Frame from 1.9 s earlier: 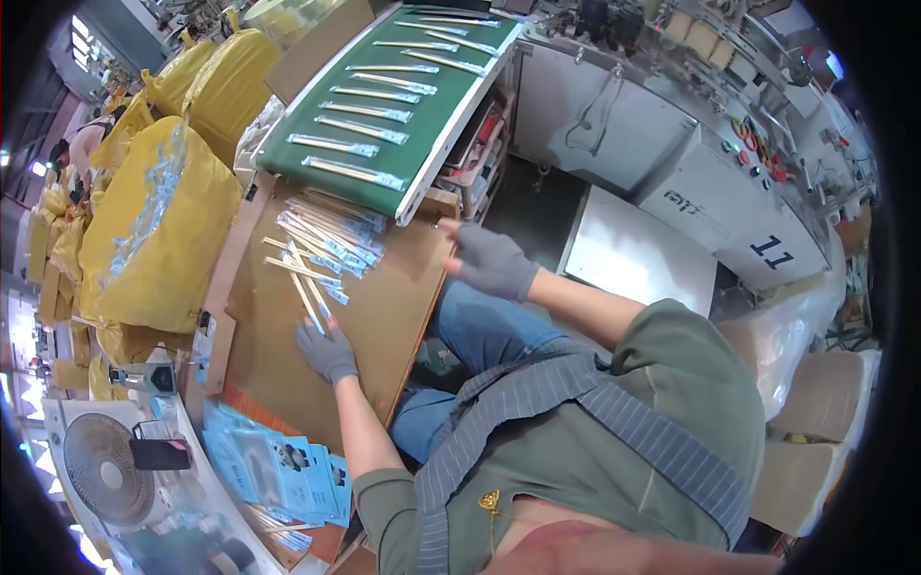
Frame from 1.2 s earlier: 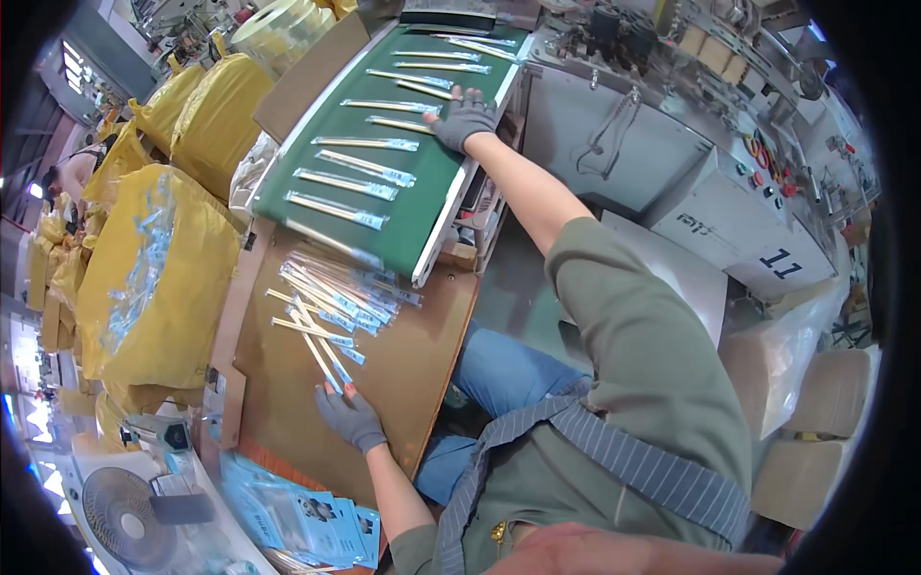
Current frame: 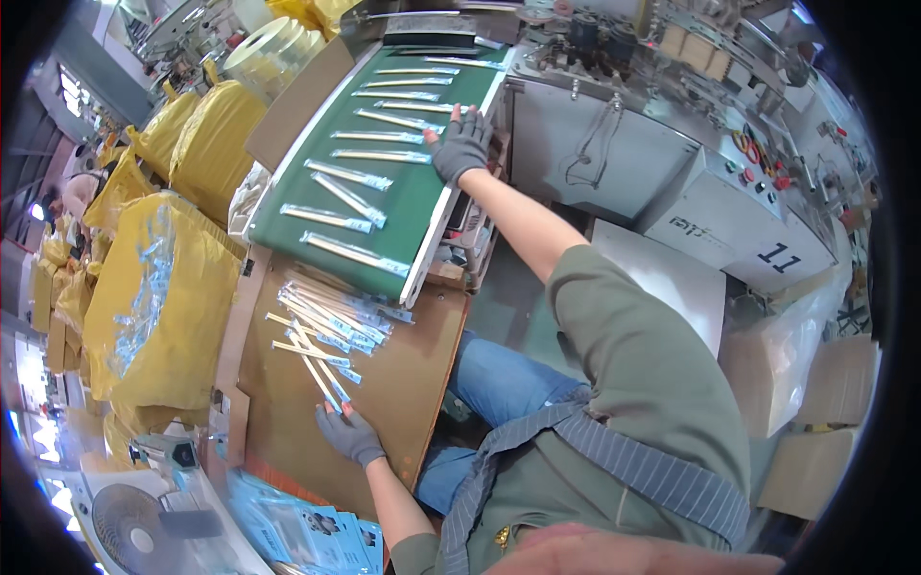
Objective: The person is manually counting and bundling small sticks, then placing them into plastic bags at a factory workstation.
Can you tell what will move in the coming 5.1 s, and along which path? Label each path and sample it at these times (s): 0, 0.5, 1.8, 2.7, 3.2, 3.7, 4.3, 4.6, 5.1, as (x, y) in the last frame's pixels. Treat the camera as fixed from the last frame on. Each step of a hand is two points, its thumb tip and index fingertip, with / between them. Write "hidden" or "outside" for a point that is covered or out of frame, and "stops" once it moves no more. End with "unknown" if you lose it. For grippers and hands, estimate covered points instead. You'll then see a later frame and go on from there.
bundle of wrapped chopsticks: (328, 318) (328, 318) (328, 318) (328, 318) (328, 318) (328, 318) (333, 324) (328, 316) (328, 381)
left hand: (345, 408)/(326, 403) (344, 408)/(327, 403) (342, 409)/(326, 403) (342, 410)/(328, 406) (348, 416)/(332, 411) (346, 413)/(330, 409) (309, 355)/(301, 361) (308, 328)/(299, 347) (299, 358)/(311, 357)
right hand: (426, 132)/(462, 105) (416, 142)/(440, 106) (419, 140)/(450, 104) (410, 146)/(433, 116) (465, 102)/(485, 70) (437, 123)/(442, 117) (324, 296)/(314, 255) (312, 310)/(336, 273) (311, 387)/(309, 365)

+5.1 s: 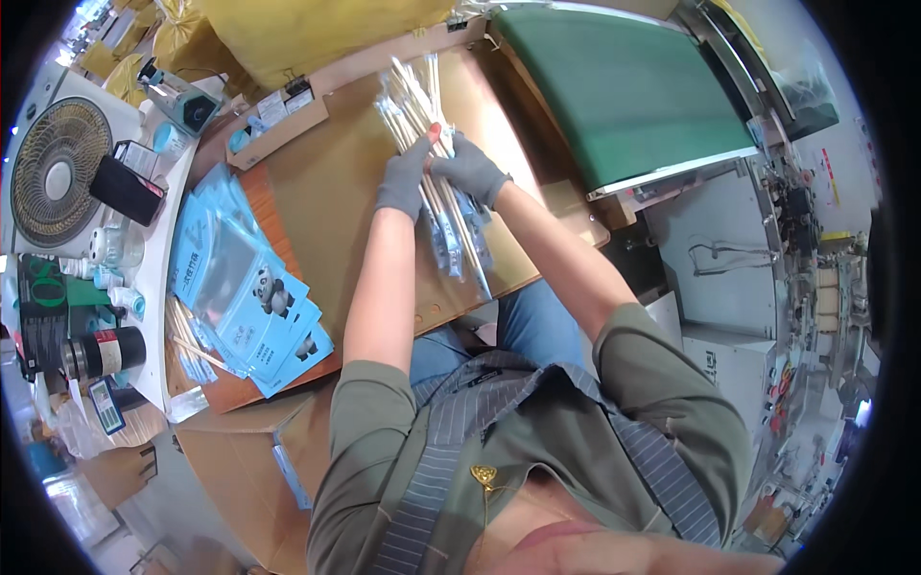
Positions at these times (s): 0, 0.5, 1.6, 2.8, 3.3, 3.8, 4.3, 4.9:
bundle of wrapped chopsticks: (435, 175) (429, 147) (438, 169) (461, 389) (457, 389) (449, 394) (472, 359) (471, 389)
blue panda plastic bag: (235, 273) (235, 273) (235, 273) (237, 279) (218, 280) (369, 274) (371, 242) (420, 281)
left hand: (434, 131)/(432, 142) (451, 204)/(419, 148) (465, 214)/(437, 153) (278, 341)/(265, 331) (246, 328)/(239, 335) (374, 322)/(353, 310) (422, 277)/(416, 269) (430, 350)/(421, 322)
right hand: (425, 164)/(429, 147) (420, 179)/(413, 134) (442, 213)/(431, 121) (420, 302)/(422, 316) (411, 301)/(417, 315) (390, 328)/(357, 313) (445, 297)/(423, 286) (455, 341)/(437, 316)

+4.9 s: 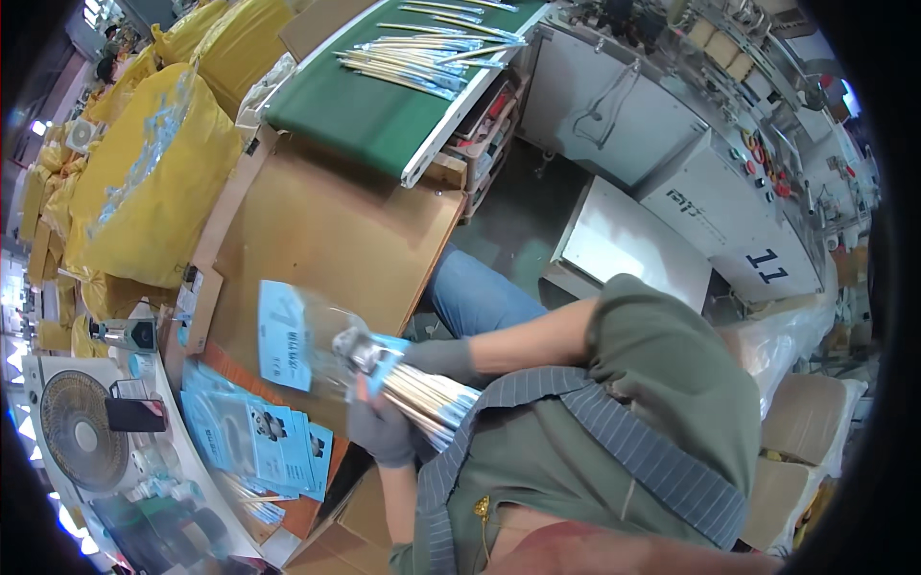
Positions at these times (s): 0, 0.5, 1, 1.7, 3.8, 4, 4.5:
bundle of wrapped chopsticks: (424, 398) (299, 369) (327, 470) (397, 554) hidden hidden hidden
blue panda plastic bag: (328, 348) (300, 351) (320, 470) (401, 554) hidden hidden hidden
left hand: (374, 391)/(356, 375) (244, 357)/(238, 345) (291, 425)/(319, 372) (402, 565)/(393, 556) (313, 276)/(283, 275) stops
right hand: (377, 372)/(353, 364) (283, 286)/(282, 280) (267, 512)/(274, 504) (302, 478)/(256, 469) (391, 171)/(384, 149) (454, 69)/(465, 49) (381, 96)/(395, 80)

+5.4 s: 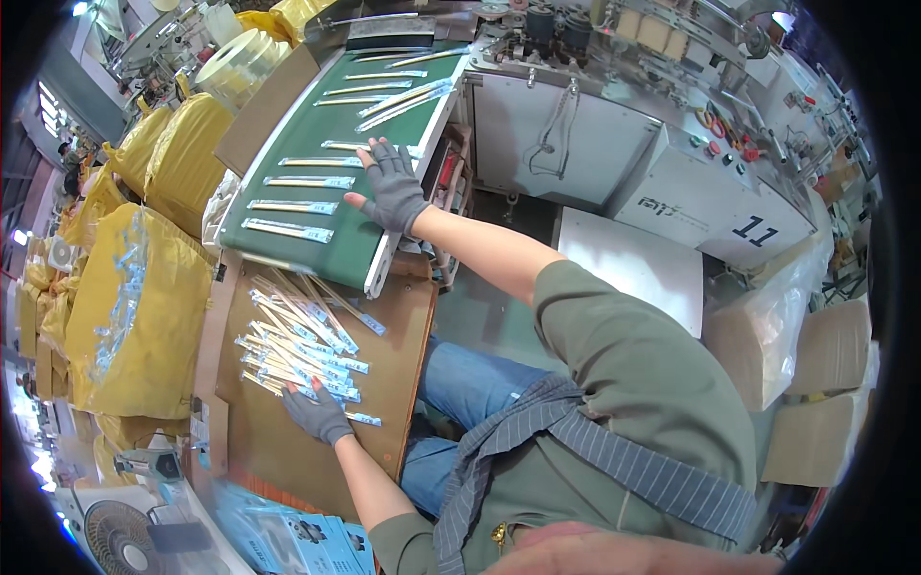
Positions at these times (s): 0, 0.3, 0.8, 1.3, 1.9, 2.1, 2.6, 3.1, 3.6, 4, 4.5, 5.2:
bundle of wrapped chopsticks: (299, 345) (299, 345) (299, 345) (299, 345) (299, 345) (299, 345) (299, 345) (299, 345) (299, 348) (305, 344) (375, 430) (288, 438)
right hand: (349, 197)/(364, 149) (367, 180)/(374, 142) (394, 158)/(400, 143) (339, 155)/(339, 145) (372, 131)/(376, 124) (360, 107)/(372, 87) (354, 140)/(343, 130) (260, 267)/(252, 238) (301, 299)/(302, 296) (273, 295)/(295, 270) (364, 422)/(360, 414) (313, 455)/(265, 413)

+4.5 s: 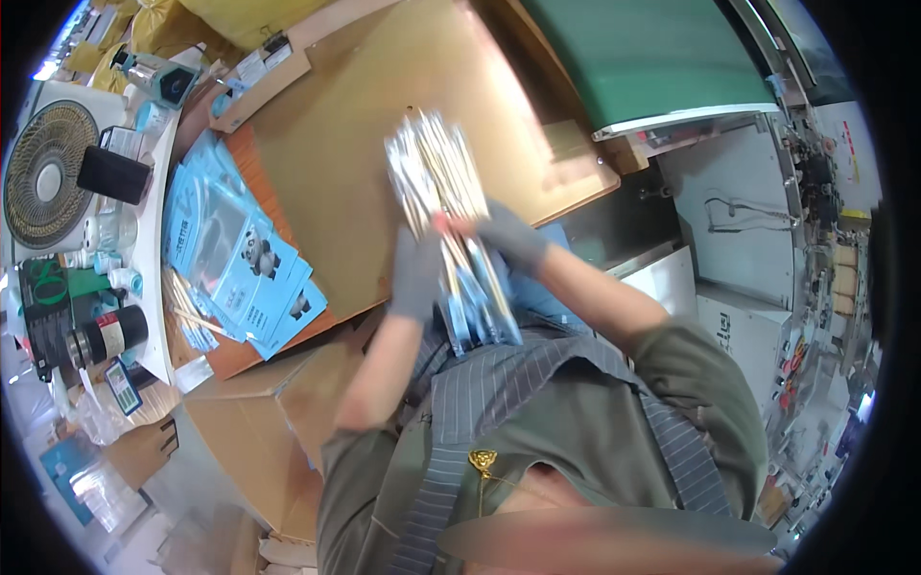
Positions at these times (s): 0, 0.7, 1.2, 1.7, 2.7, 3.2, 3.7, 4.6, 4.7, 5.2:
bundle of wrapped chopsticks: (453, 230) (405, 156) (465, 325) (466, 340) (444, 324) (468, 298) (451, 313) (442, 307) (451, 324) (472, 307)
blue panda plastic bag: (226, 241) (226, 241) (226, 241) (233, 241) (219, 243) (217, 251) (297, 249) (337, 186) (336, 228) (417, 270)
left hand: (440, 209)/(441, 203) (431, 197)/(412, 155) (427, 300)/(432, 261) (268, 297)/(262, 297) (239, 280)/(233, 288) (238, 260)/(232, 267) (361, 213)/(352, 216) (425, 297)/(420, 286) (430, 317)/(424, 307) (468, 367)/(462, 359)
right hand: (457, 214)/(445, 200) (413, 204)/(394, 110) (411, 265)/(388, 262) (421, 267)/(421, 267) (396, 267)/(376, 271) (388, 263)/(351, 234) (426, 262)/(407, 248) (411, 252)/(400, 249) (425, 243)/(405, 243) (500, 346)/(493, 341)

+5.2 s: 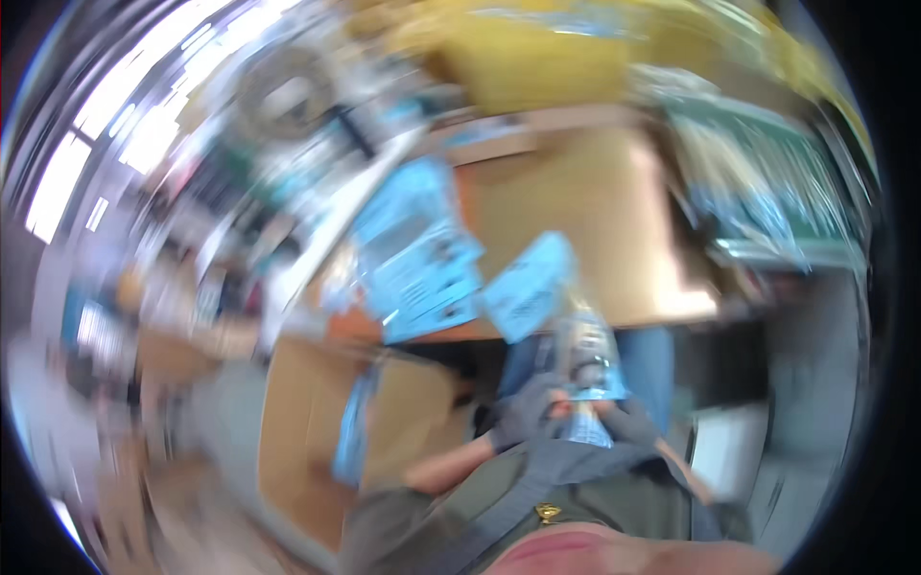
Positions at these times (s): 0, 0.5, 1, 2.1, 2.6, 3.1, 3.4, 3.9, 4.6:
bundle of wrapped chopsticks: (587, 367) (582, 384) (522, 172) (545, 217) stops
blue panda plastic bag: (561, 316) (557, 358) (532, 158) (548, 216) stops
single wrapped chopstick pair: hidden hidden hidden (649, 290) (606, 207) stops
single wrapped chopstick pair: hidden hidden hidden (766, 215) (766, 215) (730, 215) (771, 106) hidden hidden
left hand: (565, 410)/(564, 400) (564, 425)/(562, 420) (509, 105)/(506, 106) (623, 275)/(632, 263) (615, 278)/(610, 243) (612, 280)/(606, 247) (611, 281)/(605, 252) (611, 276)/(600, 242) (613, 280)/(604, 249)
right hand: (598, 404)/(590, 405) (620, 414)/(623, 392) (637, 140)/(639, 127) (735, 338)/(733, 337) (749, 267)/(765, 262) (775, 200)/(771, 200) (800, 145)/(795, 137) (792, 231)/(821, 240) (743, 261)/(770, 249)

